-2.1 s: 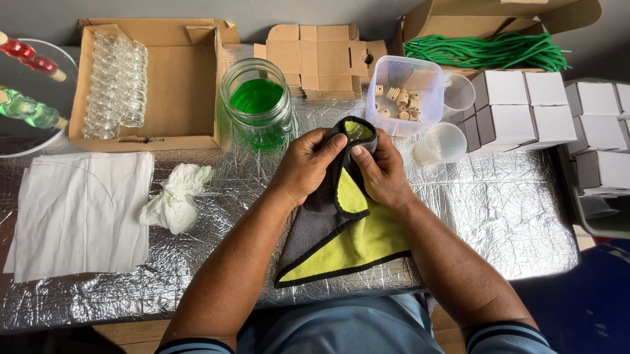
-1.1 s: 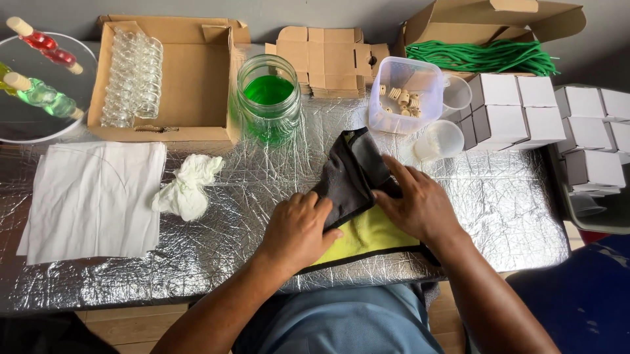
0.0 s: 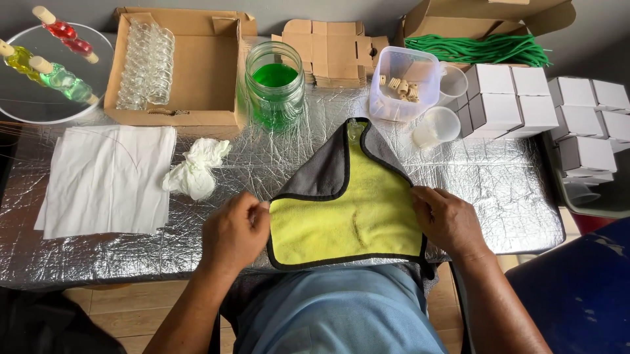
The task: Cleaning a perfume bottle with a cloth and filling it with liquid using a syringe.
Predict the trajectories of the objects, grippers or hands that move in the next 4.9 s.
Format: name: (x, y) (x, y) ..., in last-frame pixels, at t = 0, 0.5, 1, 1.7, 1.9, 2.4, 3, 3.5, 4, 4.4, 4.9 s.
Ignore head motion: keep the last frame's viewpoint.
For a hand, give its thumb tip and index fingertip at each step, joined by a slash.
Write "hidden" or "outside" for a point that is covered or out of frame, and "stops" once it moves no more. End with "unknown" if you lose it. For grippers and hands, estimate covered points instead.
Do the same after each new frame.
clear plastic syringe: hidden hidden hidden hidden hidden hidden (448, 67) (463, 42) (305, 35) (278, 59) (277, 66)
left hand: (265, 206)/(258, 213) (326, 200)/(325, 184) (295, 176)/(289, 174) (322, 172)/(321, 147) (326, 184)/(316, 152) (338, 164)/(333, 149) (337, 147)/(335, 147) (332, 126)/(329, 128) (249, 28)/(271, 43) (265, 45)/(278, 50) (274, 51)/(278, 59)
right hand: (418, 197)/(411, 192) (369, 178)/(358, 163) (379, 170)/(383, 146) (366, 180)/(370, 152) (368, 178)/(371, 153) (460, 73)/(454, 57) (445, 75)/(444, 62) (488, 22)/(482, 11) (315, 12)/(301, 0) (275, 34)/(262, 32) (279, 45)/(267, 32)

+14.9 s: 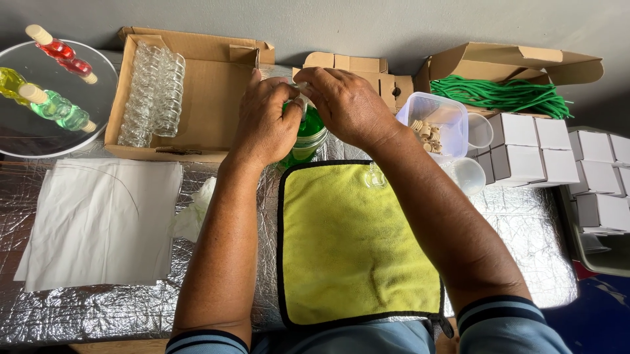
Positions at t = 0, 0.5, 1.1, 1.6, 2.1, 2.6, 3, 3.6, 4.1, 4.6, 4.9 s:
right hand: (301, 86)/(298, 78) (300, 90)/(302, 86) (303, 87)/(304, 85) (304, 87)/(306, 86) (302, 87)/(311, 92) (305, 86)/(308, 87) (303, 86)/(305, 84) (303, 85)/(309, 87) (305, 86)/(306, 82) stops

